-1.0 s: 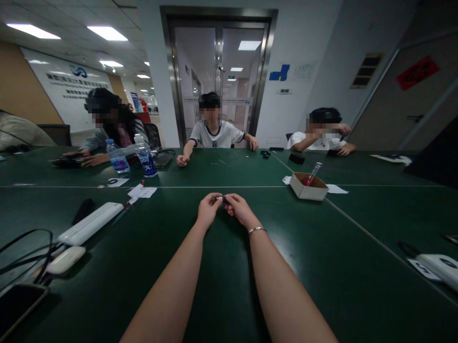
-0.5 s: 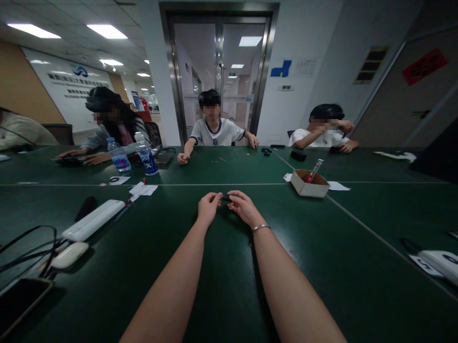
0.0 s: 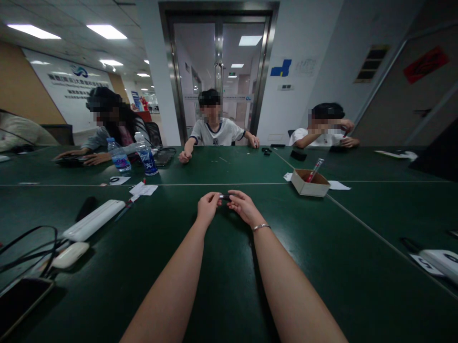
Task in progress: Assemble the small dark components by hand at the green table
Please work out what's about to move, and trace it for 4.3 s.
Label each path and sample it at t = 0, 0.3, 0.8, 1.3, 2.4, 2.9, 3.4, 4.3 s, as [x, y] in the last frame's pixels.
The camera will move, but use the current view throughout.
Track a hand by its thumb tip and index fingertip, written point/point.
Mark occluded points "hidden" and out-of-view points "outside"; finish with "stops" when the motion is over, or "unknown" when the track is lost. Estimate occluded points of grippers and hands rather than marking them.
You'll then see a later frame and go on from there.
left hand: [219, 193]/[221, 195] [220, 193]/[218, 195] [220, 192]/[218, 197] [220, 192]/[218, 198] [220, 191]/[217, 200] [219, 190]/[217, 204] [221, 192]/[219, 203] [221, 196]/[220, 194]

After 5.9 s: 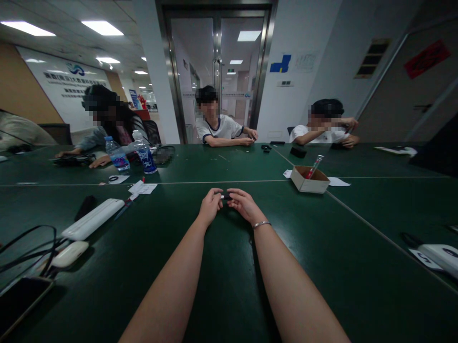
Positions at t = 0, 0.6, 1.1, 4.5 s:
small black component with silver metal tip: [225, 196] [225, 197] [225, 196] [235, 191]

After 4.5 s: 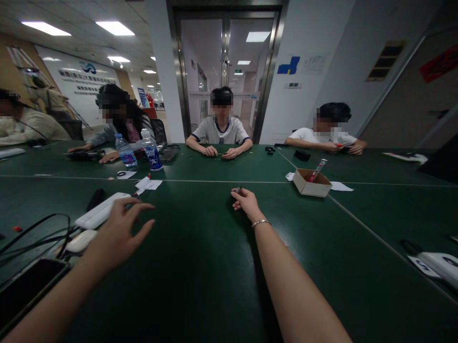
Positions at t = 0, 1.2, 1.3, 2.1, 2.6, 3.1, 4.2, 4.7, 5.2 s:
small black component with silver metal tip: [237, 191] [227, 195] stops

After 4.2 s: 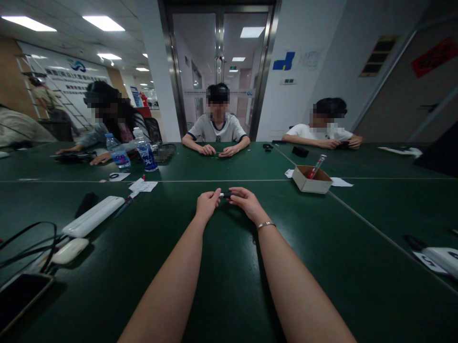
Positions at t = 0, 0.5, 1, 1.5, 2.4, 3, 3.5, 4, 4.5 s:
left hand: [221, 188]/[219, 202] [222, 191]/[220, 199] [225, 195]/[223, 191] [223, 193]/[224, 192] [223, 196]/[219, 187] [221, 194]/[223, 190] stops

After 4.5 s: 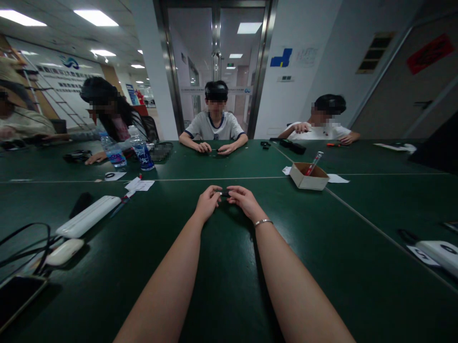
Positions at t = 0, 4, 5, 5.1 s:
right hand: [227, 193]/[228, 189] [297, 220]/[288, 205] [226, 192]/[229, 186] [226, 193]/[230, 186]

